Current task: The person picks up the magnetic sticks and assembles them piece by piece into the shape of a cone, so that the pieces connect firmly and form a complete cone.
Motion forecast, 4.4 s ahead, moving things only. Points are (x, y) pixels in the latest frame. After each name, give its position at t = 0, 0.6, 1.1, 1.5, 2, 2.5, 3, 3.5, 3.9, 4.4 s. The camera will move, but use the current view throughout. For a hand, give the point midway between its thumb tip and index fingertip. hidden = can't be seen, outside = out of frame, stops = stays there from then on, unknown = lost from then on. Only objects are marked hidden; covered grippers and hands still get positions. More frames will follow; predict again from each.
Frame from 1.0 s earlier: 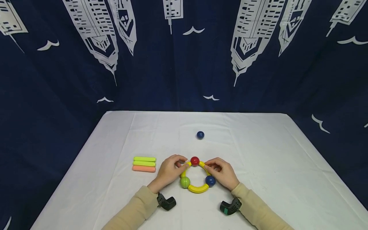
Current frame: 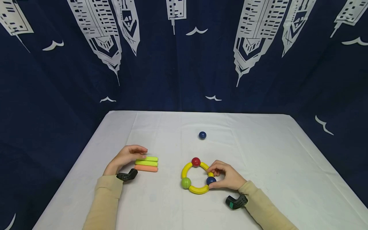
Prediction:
yellow magnetic ring with three balls: (198, 178) (196, 175) (195, 175) (195, 174) (194, 173) (193, 173) (193, 173) (193, 173) (194, 170) (195, 169)
lime green magnetic stick: (147, 159) (148, 157) (149, 153) (152, 144) (171, 141) (185, 148) (188, 149) (190, 148) (192, 147) (197, 145)
left hand: (150, 154) (154, 156) (154, 151) (158, 139) (175, 139) (188, 146) (192, 148) (193, 150) (188, 148) (169, 145)

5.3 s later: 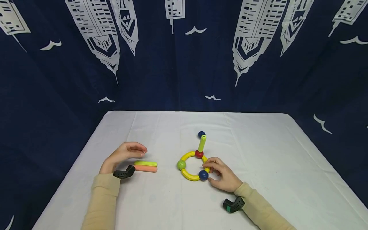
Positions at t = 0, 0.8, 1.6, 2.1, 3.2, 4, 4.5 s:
lime green magnetic stick: (202, 144) (204, 144) (204, 145) (206, 146) (208, 148) stops
lime green magnetic stick: (146, 164) (148, 162) (150, 153) (159, 141) (180, 148) (181, 150) (183, 151)
left hand: (149, 152) (151, 160) (157, 151) (164, 139) (183, 146) (186, 151) (188, 158)
right hand: (209, 173) (208, 173) (208, 172) (207, 173) (208, 176) (212, 165) (212, 159)

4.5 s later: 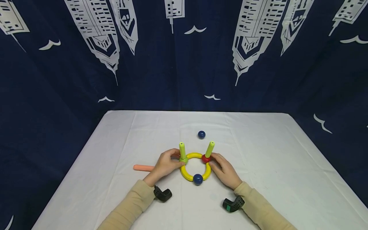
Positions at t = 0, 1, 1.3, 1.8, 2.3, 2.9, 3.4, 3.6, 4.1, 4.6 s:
lime green magnetic stick: (210, 149) (212, 154) (214, 153) (214, 153) (214, 154) (214, 153) (213, 155) (211, 156) stops
lime green magnetic stick: (183, 151) (189, 142) (190, 141) stops
orange magnetic stick: (144, 168) (144, 168) (144, 168) (144, 168) (144, 168) (151, 165) (162, 155) (169, 153) (180, 157) (183, 159)
left hand: (188, 158) (187, 156) (177, 149) (154, 148) (156, 161) (158, 164) (167, 147) (174, 146) (183, 151) (186, 153)
right hand: (212, 159) (213, 162) (214, 162) (214, 162) (214, 162) (214, 162) (213, 164) (212, 165) stops

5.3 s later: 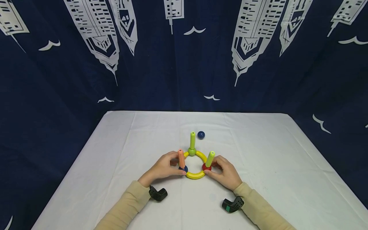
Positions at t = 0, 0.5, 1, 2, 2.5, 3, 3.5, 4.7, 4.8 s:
lime green magnetic stick: (210, 159) (206, 164) (204, 167) (206, 168) (207, 168) (210, 171) stops
lime green magnetic stick: (193, 141) (202, 141) (207, 144) (208, 144) (208, 144) (211, 146) stops
orange magnetic stick: (182, 159) (181, 150) (184, 148) (185, 149) (183, 151) (188, 153) stops
left hand: (189, 166) (186, 161) (187, 159) (190, 156) (190, 158) (183, 145) (199, 129) (204, 135) (202, 134)

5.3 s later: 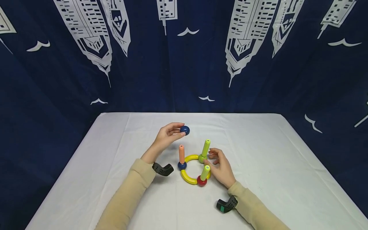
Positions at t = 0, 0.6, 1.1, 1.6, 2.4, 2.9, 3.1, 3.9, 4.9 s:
lime green magnetic stick: (206, 148) (206, 149) (205, 150) (204, 152) (205, 149) (202, 152) stops
dark blue magnetic ball: (185, 130) (201, 135) (203, 139) (204, 141) (206, 137) (200, 141) (197, 142) stops
left hand: (188, 129) (204, 135) (206, 138) (202, 140) (189, 150) (193, 150) (194, 150) (195, 151) (196, 143)
right hand: (211, 155) (207, 152) (207, 153) (206, 154) (208, 151) (205, 153) (204, 153) (203, 155) (209, 171)

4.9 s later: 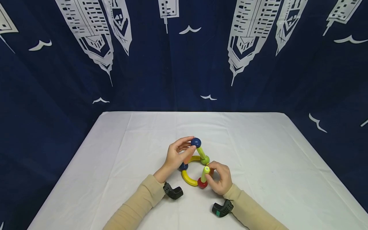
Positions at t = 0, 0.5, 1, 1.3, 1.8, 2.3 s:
lime green magnetic stick: (205, 174) (203, 171) (202, 170) (202, 170) (203, 170) (198, 168)
dark blue magnetic ball: (196, 142) (197, 146) (200, 151) (200, 152) (201, 154) (197, 151)
left hand: (197, 143) (199, 146) (202, 151) (202, 152) (203, 154) (200, 151)
right hand: (210, 171) (207, 168) (207, 167) (206, 166) (206, 165) (202, 165)

